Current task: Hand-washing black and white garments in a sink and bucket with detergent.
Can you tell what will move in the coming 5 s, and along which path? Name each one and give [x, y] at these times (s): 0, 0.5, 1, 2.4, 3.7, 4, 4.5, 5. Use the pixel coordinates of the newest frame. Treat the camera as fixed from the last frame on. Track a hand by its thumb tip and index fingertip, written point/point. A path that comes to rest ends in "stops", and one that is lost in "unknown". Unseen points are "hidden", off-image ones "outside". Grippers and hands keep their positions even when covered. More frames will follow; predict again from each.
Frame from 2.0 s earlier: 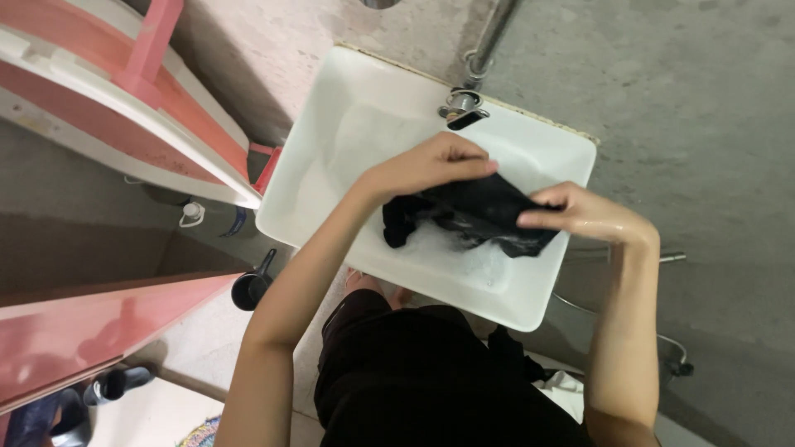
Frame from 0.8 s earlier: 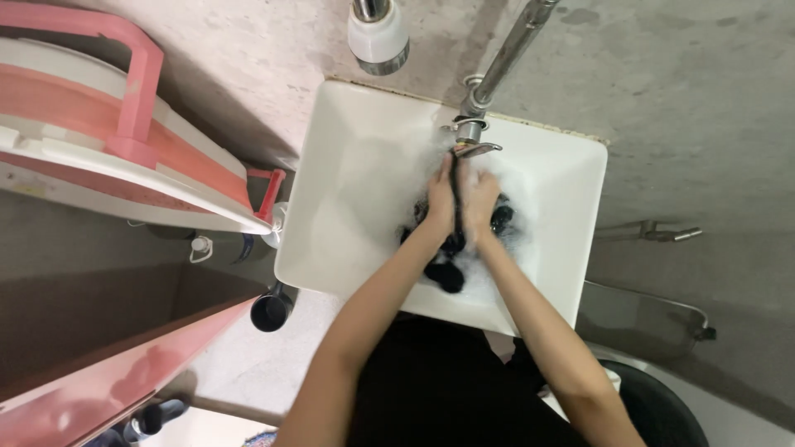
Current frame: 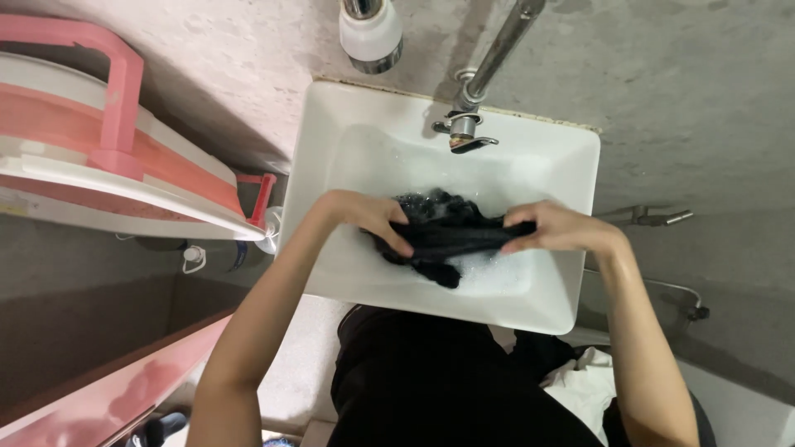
small wet black garment: [450, 236] [438, 237] [429, 200] [413, 203] stops
left hand: [405, 256]/[393, 246] [434, 179]/[436, 162] [386, 173]/[394, 150] [389, 225]/[376, 202] [397, 221]/[378, 209] stops
right hand: [504, 255]/[504, 234] [452, 191]/[457, 189] [504, 197]/[511, 184] [467, 236]/[448, 202] [451, 229]/[454, 220] [445, 241]/[435, 219] stops

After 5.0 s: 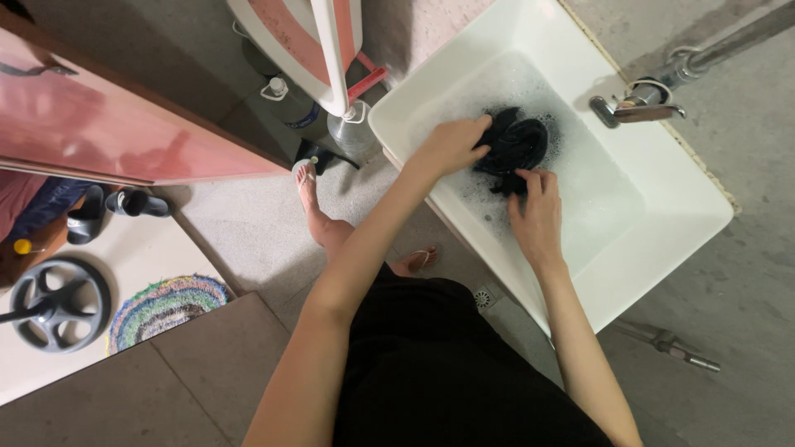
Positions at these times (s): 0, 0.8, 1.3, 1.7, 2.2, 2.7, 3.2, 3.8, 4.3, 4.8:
small wet black garment: [513, 148] [523, 163] [500, 143] [496, 166] [510, 178] [521, 199] [543, 159] [525, 147] [519, 158] [497, 152]
left hand: [487, 149]/[482, 129] [470, 89]/[458, 83] [466, 85]/[468, 79] [461, 98]/[455, 77] [479, 138]/[470, 135] [532, 178]/[529, 148] [528, 106]/[520, 96] [500, 197]/[513, 149] [500, 190]/[503, 149] [491, 182]/[495, 168]
right hand: [514, 197]/[521, 172] [610, 193]/[614, 182] [514, 193]/[525, 165] [550, 249]/[545, 235] [554, 161]/[559, 158] [533, 175]/[547, 155] [613, 152]/[610, 158] [541, 214]/[548, 159] [540, 194]/[537, 157] [527, 179]/[519, 165]

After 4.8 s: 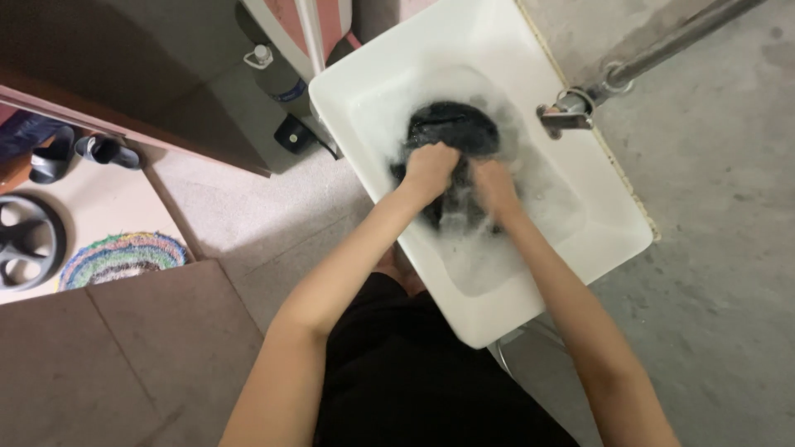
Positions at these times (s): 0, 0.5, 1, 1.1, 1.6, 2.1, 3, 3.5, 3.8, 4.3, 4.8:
small wet black garment: [453, 147] [451, 152] [460, 168] [454, 160] [448, 151] [465, 169] [461, 174] [447, 169] [437, 129] [434, 134] [436, 139]
left hand: [443, 176]/[449, 162] [433, 184]/[439, 142] [442, 140]/[428, 102] [440, 140]/[418, 105] [402, 106]/[423, 93] [443, 139]/[428, 118] [434, 117]/[441, 127] [405, 133]/[396, 134] [432, 149]/[420, 126] [438, 158]/[428, 141] [459, 167]/[434, 142]
right hand: [480, 178]/[474, 163] [471, 179]/[460, 142] [483, 128]/[489, 119] [466, 146]/[469, 127] [491, 142]/[480, 136] [468, 125]/[468, 114] [448, 136]/[457, 153] [456, 119]/[468, 123] [454, 150]/[446, 141] [458, 154]/[454, 133] [456, 164]/[446, 134]

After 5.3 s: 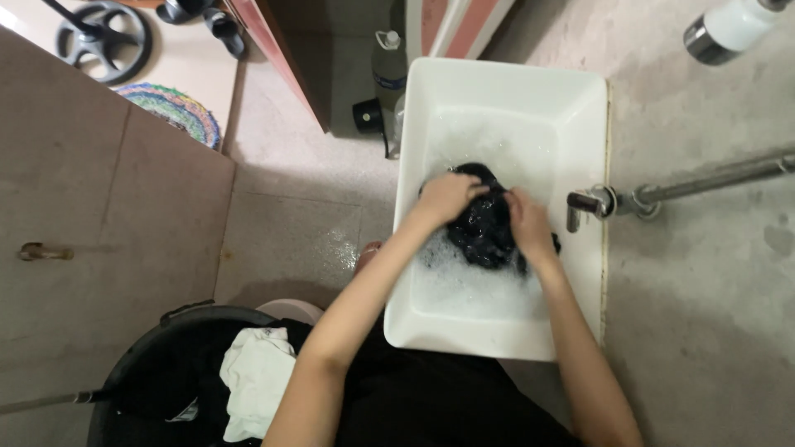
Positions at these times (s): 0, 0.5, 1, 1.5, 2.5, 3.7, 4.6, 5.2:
left hand: [487, 190]/[481, 188] [505, 184]/[503, 182] [459, 223]/[463, 206] [462, 202]/[461, 201] [477, 247]/[473, 198] [468, 207]/[472, 203] [476, 174]/[490, 171] [473, 181]/[479, 166]
right hand: [507, 196]/[508, 197] [525, 199]/[512, 209] [486, 238]/[493, 214] [508, 231]/[503, 221] [476, 253]/[487, 208] [522, 212]/[507, 220] [521, 208]/[527, 192] [515, 203]/[516, 194]

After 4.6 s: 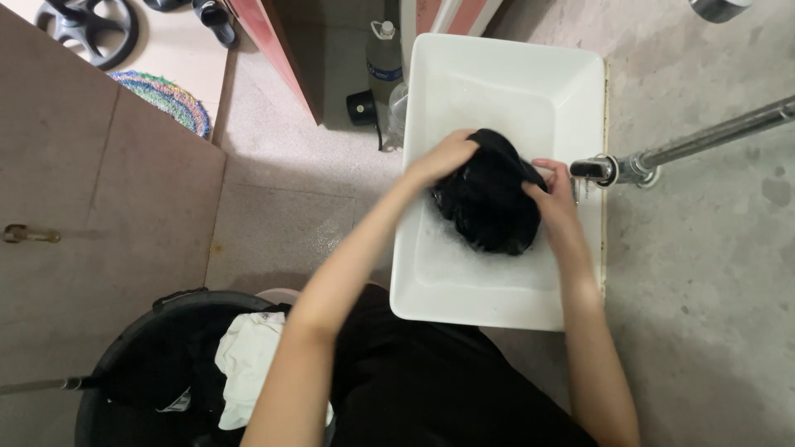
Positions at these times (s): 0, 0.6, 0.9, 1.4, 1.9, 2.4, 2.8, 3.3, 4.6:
small wet black garment: [489, 192] [481, 209] [492, 196] [492, 227] [479, 195] [484, 206] [482, 211] [475, 217] hidden
left hand: [478, 147]/[492, 146] [473, 160]/[479, 145] [497, 155]/[504, 156] [489, 167]/[502, 172] [462, 170]/[464, 136] [470, 206]/[465, 186] [469, 202]/[467, 187] [468, 202]/[472, 198] [181, 355]/[145, 350]
right hand: [524, 180]/[529, 164] [514, 181]/[515, 173] [537, 167]/[534, 160] [499, 162]/[501, 173] [506, 168]/[506, 158] [483, 209]/[486, 183] [479, 201]/[487, 185] [487, 197]/[486, 185] [156, 370]/[144, 365]

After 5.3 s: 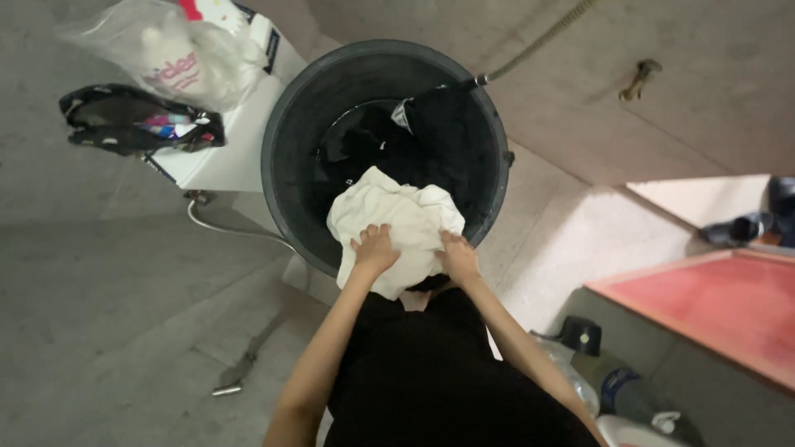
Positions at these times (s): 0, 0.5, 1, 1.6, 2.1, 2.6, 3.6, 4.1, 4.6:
bundle of white garments: [395, 227] [421, 211] [397, 254] outside outside outside outside stops
black garment with small white logo: [425, 283] [425, 283] [425, 283] [425, 283] [425, 283] [425, 283] [425, 283] [425, 283] [402, 233]
left hand: [398, 251]/[386, 225] [431, 205]/[406, 181] [390, 302]/[394, 260] outside outside outside outside [412, 296]/[372, 305] [430, 280]/[393, 275]
right hand: [436, 254]/[441, 230] [466, 213]/[471, 157] [439, 223]/[420, 203] outside outside outside outside [449, 194]/[440, 191] [447, 179]/[440, 174]

